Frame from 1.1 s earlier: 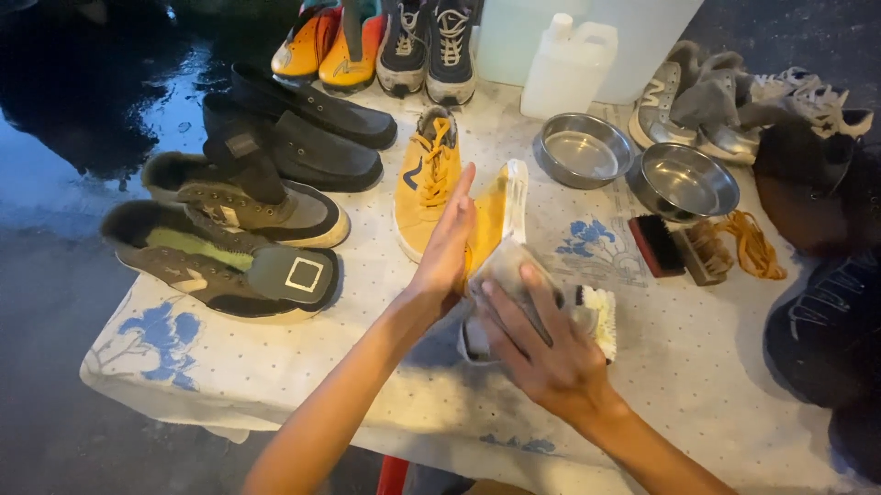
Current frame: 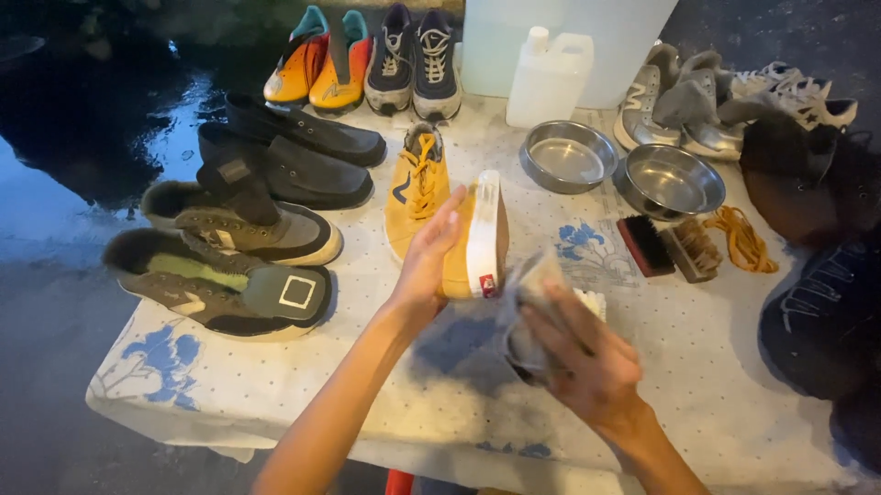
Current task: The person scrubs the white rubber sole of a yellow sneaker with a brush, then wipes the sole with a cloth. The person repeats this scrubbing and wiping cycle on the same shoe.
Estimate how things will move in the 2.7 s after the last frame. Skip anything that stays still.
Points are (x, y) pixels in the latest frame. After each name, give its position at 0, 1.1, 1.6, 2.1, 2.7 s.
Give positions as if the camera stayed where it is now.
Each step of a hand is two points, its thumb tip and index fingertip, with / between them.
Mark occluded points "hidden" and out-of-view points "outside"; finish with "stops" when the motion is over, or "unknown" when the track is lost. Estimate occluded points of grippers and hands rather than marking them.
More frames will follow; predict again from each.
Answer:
yellow sneaker with white sole: (476, 241) (493, 248) (498, 228) (488, 246) (478, 241)
gray cloth: (534, 313) (517, 329) (497, 299) (518, 357) (512, 343)
left hand: (459, 214)/(464, 188) (483, 238)/(490, 201) (480, 228)/(485, 201) (461, 215)/(474, 197) (440, 206)/(462, 191)
right hand: (541, 332)/(526, 312) (535, 356)/(489, 343) (491, 328)/(480, 294) (549, 377)/(498, 358) (526, 361)/(486, 332)

